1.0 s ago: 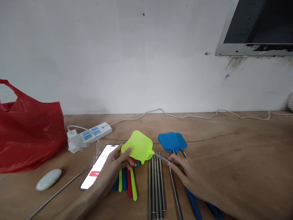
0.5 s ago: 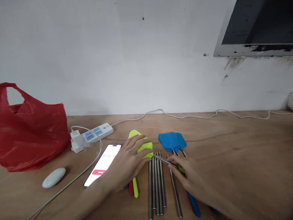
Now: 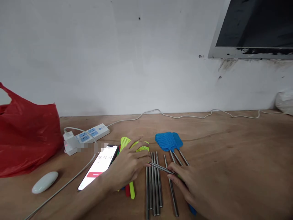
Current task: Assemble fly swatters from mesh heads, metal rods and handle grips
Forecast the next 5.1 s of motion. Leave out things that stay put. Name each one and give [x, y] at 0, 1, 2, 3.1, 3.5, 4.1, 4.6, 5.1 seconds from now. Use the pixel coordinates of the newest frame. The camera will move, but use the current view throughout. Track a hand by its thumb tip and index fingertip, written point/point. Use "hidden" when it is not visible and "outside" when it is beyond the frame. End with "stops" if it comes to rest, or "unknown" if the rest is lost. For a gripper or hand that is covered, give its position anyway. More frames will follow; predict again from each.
lime green mesh head: [128, 147] [119, 151] [125, 157] [121, 159] [133, 163] [126, 154] [132, 158] [136, 159]
metal rod: [162, 169] [157, 173] [162, 168] [164, 166] [165, 169] [172, 160] [166, 156] [167, 145]
left hand: [146, 160]/[149, 165] [141, 164]/[142, 168] [130, 158]/[127, 135] [128, 157]/[129, 154] [140, 164]/[142, 160] [131, 149]/[128, 143] [139, 141]/[136, 142] [143, 181]/[146, 146]
right hand: [170, 174]/[169, 179] [170, 179]/[174, 188] [179, 173]/[179, 183] [174, 178]/[171, 165] [164, 175]/[169, 175] [176, 165]/[179, 173] [168, 158]/[173, 168] [169, 147]/[170, 159]

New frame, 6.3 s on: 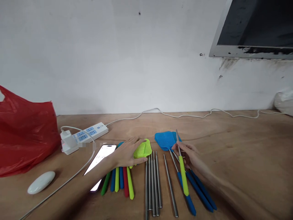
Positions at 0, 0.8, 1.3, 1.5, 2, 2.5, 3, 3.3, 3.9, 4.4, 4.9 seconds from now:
lime green mesh head: [140, 150] [139, 152] [133, 151] stops
metal rod: [178, 143] [177, 145] [177, 149] [176, 153] [180, 148] [180, 151] [177, 155] [174, 164] [170, 179] [165, 179] [168, 179]
lime green handle grip: [184, 175] [178, 178] [156, 167] [157, 170] [144, 173] [137, 179] [134, 193] [133, 192] [132, 189] [132, 193] [132, 193]
metal rod: [171, 186] [171, 186] [171, 186] [171, 186] [171, 186] [171, 186] [171, 186] [171, 186] [171, 186] [170, 191] [180, 192]
left hand: [147, 160]/[147, 141] [147, 149]/[148, 141] [156, 178]/[152, 175] [156, 179]/[149, 186] [144, 185]/[139, 190] [141, 184]/[131, 196] [134, 178]/[137, 176] [135, 174]/[136, 176] [141, 183]/[143, 186] [142, 185]/[146, 186] [151, 219]/[144, 188]
right hand: [176, 141]/[174, 150] [175, 143]/[172, 149] [175, 150]/[172, 152] [173, 155]/[171, 156] [184, 140]/[183, 144] [183, 141]/[182, 146] [178, 144]/[176, 147] [169, 153]/[173, 142] [163, 166]/[161, 170] [164, 167]/[159, 168] [172, 172]/[166, 168]

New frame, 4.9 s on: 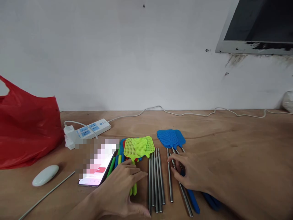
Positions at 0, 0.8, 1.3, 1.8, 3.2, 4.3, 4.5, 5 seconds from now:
metal rod: [183, 189] [168, 175] stops
blue mesh head: [167, 138] [167, 138] [167, 138] [167, 138] [151, 146] [129, 141] [137, 145] [151, 176]
metal rod: [174, 150] [174, 150] [174, 150] [175, 156] [182, 171] [178, 156] [179, 154] [173, 179]
blue handle grip: [194, 201] [194, 201] [194, 201] [189, 193] [220, 201] [217, 170] [212, 167] [201, 160]
left hand: [153, 216]/[146, 184] [151, 219]/[150, 183] [154, 219]/[149, 184] [145, 181]/[148, 182] [134, 156]/[134, 140] [125, 141]/[125, 147] [130, 144]/[128, 152] [146, 162]/[144, 174]
right hand: [174, 169]/[168, 165] [167, 163]/[165, 163] [174, 156]/[171, 156] [176, 157]/[181, 160] [172, 158]/[167, 167] [174, 156]/[171, 157] [175, 152]/[174, 158] [173, 171]/[162, 168]

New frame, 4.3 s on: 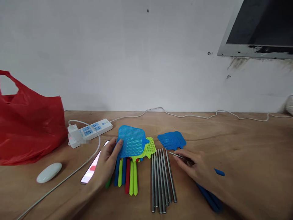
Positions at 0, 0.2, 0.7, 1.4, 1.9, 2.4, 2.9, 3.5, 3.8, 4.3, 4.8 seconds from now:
blue mesh head: [132, 141] [139, 145] [152, 176] [155, 161] [140, 147] stops
metal rod: [180, 157] [182, 155] [175, 179] [177, 180] [193, 177] [188, 166] [185, 157] [179, 158] [185, 149] [182, 154] [182, 156]
blue handle grip: [219, 172] [214, 169] [203, 162] [203, 161] [195, 153] [174, 158] [154, 163] [150, 171] [146, 173] [139, 167] [138, 179]
left hand: [127, 141]/[127, 147] [133, 144]/[130, 152] [148, 162]/[146, 175] [143, 172]/[150, 163] [138, 156]/[137, 150] [138, 160]/[140, 153] [143, 175]/[147, 162] [145, 174]/[146, 180] [141, 178]/[143, 171] [140, 171]/[142, 161] [143, 167]/[143, 170]
right hand: [175, 157]/[173, 159] [177, 153]/[176, 159] [174, 172]/[164, 169] [175, 169]/[164, 163] [183, 168]/[182, 177] unknown

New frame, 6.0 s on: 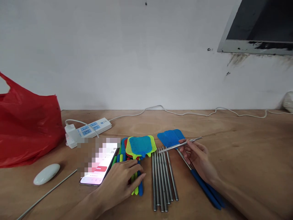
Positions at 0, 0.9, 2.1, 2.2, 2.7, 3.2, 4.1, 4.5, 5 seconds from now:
metal rod: [180, 145] [159, 162] [162, 168] [179, 160] [180, 174] [177, 176] stops
blue mesh head: [168, 139] [168, 139] [168, 139] [168, 139] [168, 139] [168, 139] [171, 130] [159, 141] [149, 171]
metal rod with blue grip: [195, 174] [195, 174] [195, 174] [195, 174] [195, 174] [195, 174] [203, 170] [206, 181] [202, 192]
left hand: [144, 174]/[143, 176] [146, 173]/[145, 175] [144, 180]/[150, 178] [144, 176]/[151, 171] [137, 171]/[147, 176] [134, 178]/[133, 189] [133, 179]/[133, 189] [129, 163]/[139, 153] [132, 162]/[138, 145]
right hand: [187, 140]/[180, 143] [175, 154]/[173, 152] [181, 155]/[177, 157] [188, 142]/[186, 149] [171, 146]/[173, 151] [180, 153]/[180, 151] [182, 143]/[181, 143] [176, 154]/[172, 155] [170, 175]/[171, 187]

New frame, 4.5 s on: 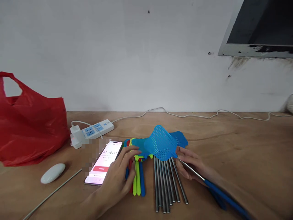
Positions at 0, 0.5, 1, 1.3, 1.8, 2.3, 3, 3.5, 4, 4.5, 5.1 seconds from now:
blue mesh head: [161, 143] [151, 172] [151, 179] [153, 168] [138, 152] [151, 179] [159, 165] [159, 166] [154, 154] [143, 148] [142, 146]
metal rod with blue grip: [207, 183] [204, 194] [206, 195] [182, 180] [175, 164] [204, 185] [203, 186] [202, 195] [201, 186] [203, 186] [196, 184]
left hand: [132, 164]/[142, 154] [135, 163]/[141, 146] [134, 167]/[147, 163] [140, 167]/[137, 176] [133, 147]/[129, 160] [145, 163]/[136, 178] [144, 166]/[146, 155] [147, 169]/[150, 161] [147, 168]/[149, 159] [136, 149]/[137, 146] [132, 154]/[138, 151]
right hand: [178, 155]/[174, 156] [172, 176]/[173, 188] [176, 188]/[177, 196] [171, 182]/[176, 182] [171, 163]/[178, 169] [171, 165]/[170, 173] [170, 162]/[177, 171] [169, 166]/[185, 191] [170, 160]/[168, 166] [174, 155]/[169, 165] [181, 147]/[188, 164]

